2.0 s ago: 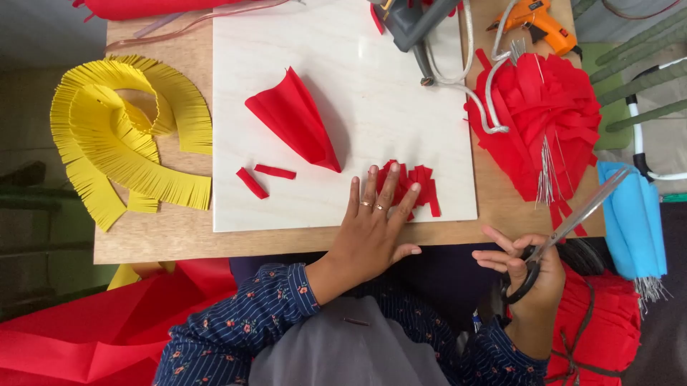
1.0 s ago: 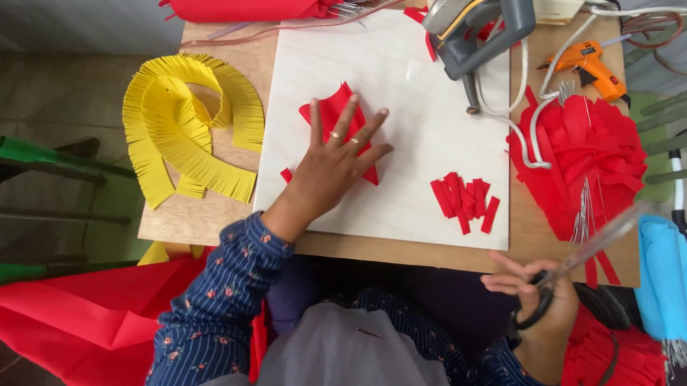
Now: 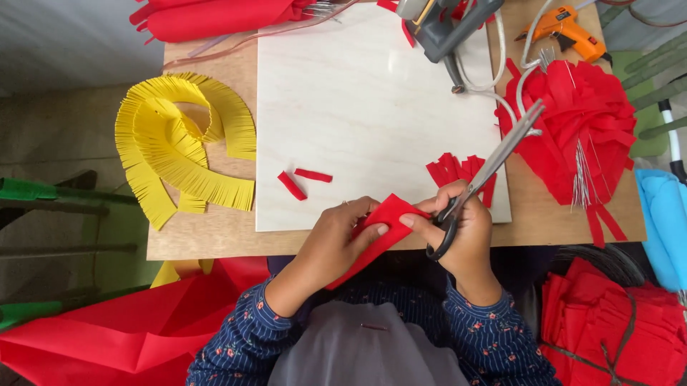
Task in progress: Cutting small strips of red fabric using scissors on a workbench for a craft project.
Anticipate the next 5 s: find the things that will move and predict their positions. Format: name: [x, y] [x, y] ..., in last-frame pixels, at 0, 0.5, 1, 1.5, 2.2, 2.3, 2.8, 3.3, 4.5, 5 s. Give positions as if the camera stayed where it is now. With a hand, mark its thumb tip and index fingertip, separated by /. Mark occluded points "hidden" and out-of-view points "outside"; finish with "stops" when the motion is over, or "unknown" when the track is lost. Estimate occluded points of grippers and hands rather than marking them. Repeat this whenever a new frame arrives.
black-handled scissors: [470, 193] [493, 168] [499, 188] [487, 231] [447, 193] [443, 192] [409, 201] [406, 197] [348, 255] [351, 252]
folded red fabric piece: [376, 236] [388, 232] [385, 255] [354, 284] [357, 249] [355, 250] [330, 266] [323, 269] [269, 245] [270, 241]
left hand: [388, 228]/[387, 217] [373, 249]/[369, 232] [331, 289]/[345, 264] [384, 264]/[399, 251] [372, 262]/[372, 212] [367, 260]/[380, 233] [349, 272]/[369, 255] [338, 278]/[358, 256] [293, 248]/[303, 219] [294, 245]/[304, 215]
right hand: [405, 218]/[440, 208] [427, 197]/[462, 185] [427, 209]/[471, 197] [403, 243]/[441, 234] [397, 223]/[431, 211] [397, 223]/[427, 212] [370, 235]/[396, 222] [366, 229]/[392, 218] [343, 276]/[353, 276] [346, 277]/[357, 273]

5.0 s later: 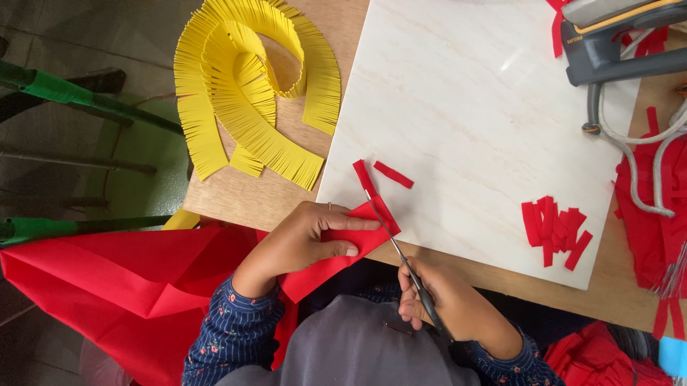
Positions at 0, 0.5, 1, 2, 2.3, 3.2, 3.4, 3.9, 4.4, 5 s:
black-handled scissors: [410, 270] [410, 268] [408, 256] [403, 278] [404, 279] [404, 273] [404, 271] [405, 258] [402, 288] [401, 282]
folded red fabric piece: [339, 243] [338, 242] [343, 235] [329, 248] [331, 248] [334, 244] [334, 243] [334, 240] [317, 253] [328, 254]
left hand: [359, 251]/[380, 223] [358, 251]/[376, 222] [363, 249]/[384, 218] [356, 255]/[368, 239] [359, 256]/[371, 239] [362, 250]/[377, 234] [362, 246]/[376, 231] [368, 242]/[381, 229] [346, 245]/[352, 245] [357, 243]/[363, 246]
right hand: [398, 295]/[413, 296] [394, 297]/[416, 294] [392, 286]/[413, 283] [391, 313]/[407, 305] [392, 303]/[408, 305] [389, 301]/[412, 300] [390, 301]/[414, 298] [389, 283]/[410, 285] [389, 326]/[404, 310] [384, 311]/[402, 305]

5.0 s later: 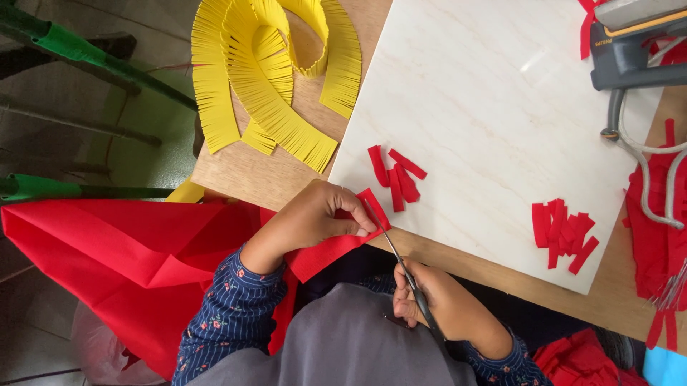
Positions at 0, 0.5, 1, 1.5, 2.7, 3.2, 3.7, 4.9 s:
black-handled scissors: [406, 272] [406, 269] [407, 265] [409, 253] [479, 207] [405, 275] [402, 270] [407, 258]
folded red fabric piece: [336, 238] [339, 238] [338, 238] [343, 228] [383, 256] [317, 213] [339, 206] [353, 220]
left hand: [367, 229]/[373, 233] [369, 228]/[377, 232] [371, 226]/[378, 231] [384, 222]/[389, 222] [367, 280]/[384, 280] [303, 240]/[318, 229] [326, 230]/[343, 219] [343, 241]/[359, 233]
right hand: [387, 299]/[405, 294] [390, 289]/[411, 290] [390, 289]/[414, 287] [390, 275]/[411, 276] [422, 233]/[454, 229] [404, 326]/[396, 302] [387, 312]/[400, 296] [390, 297]/[406, 283]

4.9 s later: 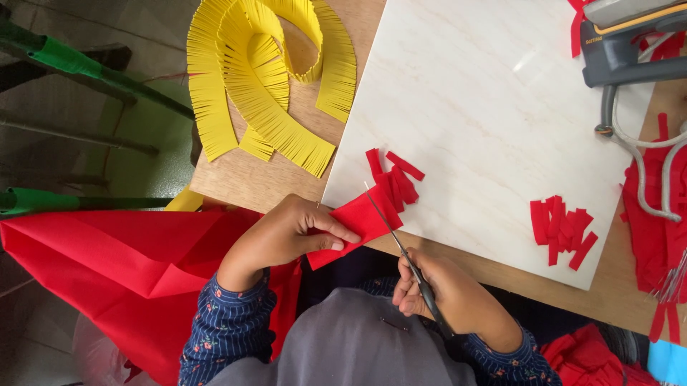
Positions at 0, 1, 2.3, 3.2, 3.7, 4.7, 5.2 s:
folded red fabric piece: [354, 225] [356, 223] [360, 227] [360, 224] [368, 219] [365, 226] [366, 226]
left hand: [345, 247]/[361, 237] [351, 244]/[364, 234] [354, 244]/[371, 236] [358, 241]/[372, 231] [368, 234]/[384, 228] stops
right hand: [393, 301]/[409, 286] [399, 286]/[420, 287] [394, 300]/[408, 290] [397, 286]/[415, 290] [395, 277]/[417, 281] [391, 298]/[405, 288] [393, 293]/[413, 291]

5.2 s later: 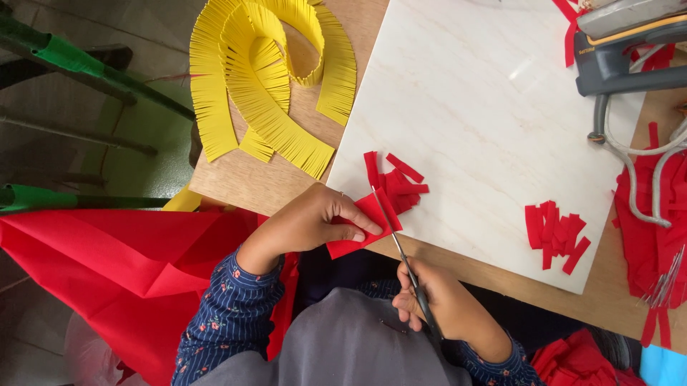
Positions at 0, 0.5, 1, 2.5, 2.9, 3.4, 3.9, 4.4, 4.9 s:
black-handled scissors: [407, 265] [407, 259] [416, 251] [406, 268] [405, 259] [411, 249] [444, 230] [461, 220] [399, 274]
folded red fabric piece: [364, 225] [364, 227] [366, 210] [362, 222] [365, 221] [370, 218] [372, 274] [376, 245] [352, 213]
left hand: [362, 237]/[381, 231] [369, 243]/[382, 236] [371, 222]/[382, 218] [369, 231]/[387, 230] [380, 230]/[391, 230] [384, 231]/[397, 226] [384, 288]/[400, 286] [364, 263]/[381, 263] [340, 232]/[359, 228]
right hand: [390, 293]/[410, 291] [391, 286]/[412, 288] [399, 282]/[417, 282] [390, 292]/[409, 291] [388, 286]/[406, 286] [391, 276]/[410, 280] [392, 260]/[419, 249] [412, 245]/[437, 233] [380, 321]/[391, 297]

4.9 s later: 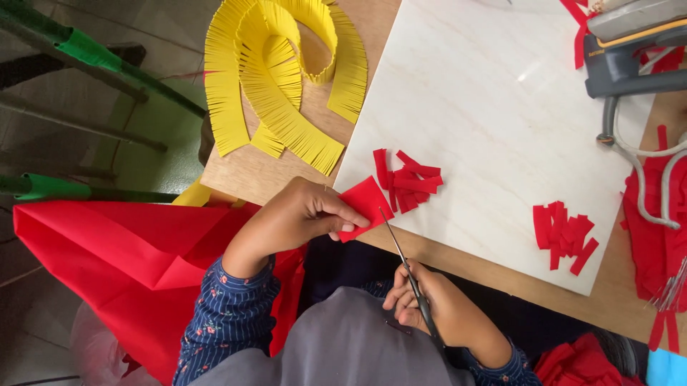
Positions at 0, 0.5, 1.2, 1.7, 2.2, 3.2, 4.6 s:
black-handled scissors: [408, 270] [411, 263] [412, 258] [412, 251] [414, 245] [441, 169] [460, 156]
folded red fabric piece: [363, 208] [379, 216] [379, 212] [380, 209] [378, 208] [365, 300] hidden
small red fabric strip: hidden hidden hidden hidden hidden [424, 184] [449, 148]
left hand: [350, 226]/[370, 222] [365, 232]/[382, 230] [369, 227]/[385, 224] [370, 224]/[385, 221] [375, 224]/[387, 221] [365, 309]/[396, 275] [296, 361]/[373, 366]
right hand: [389, 316]/[399, 294] [397, 295]/[404, 285] [395, 289]/[414, 287] [391, 274]/[413, 276] [394, 267]/[414, 271] [454, 198]/[449, 181] [426, 180]/[449, 172]

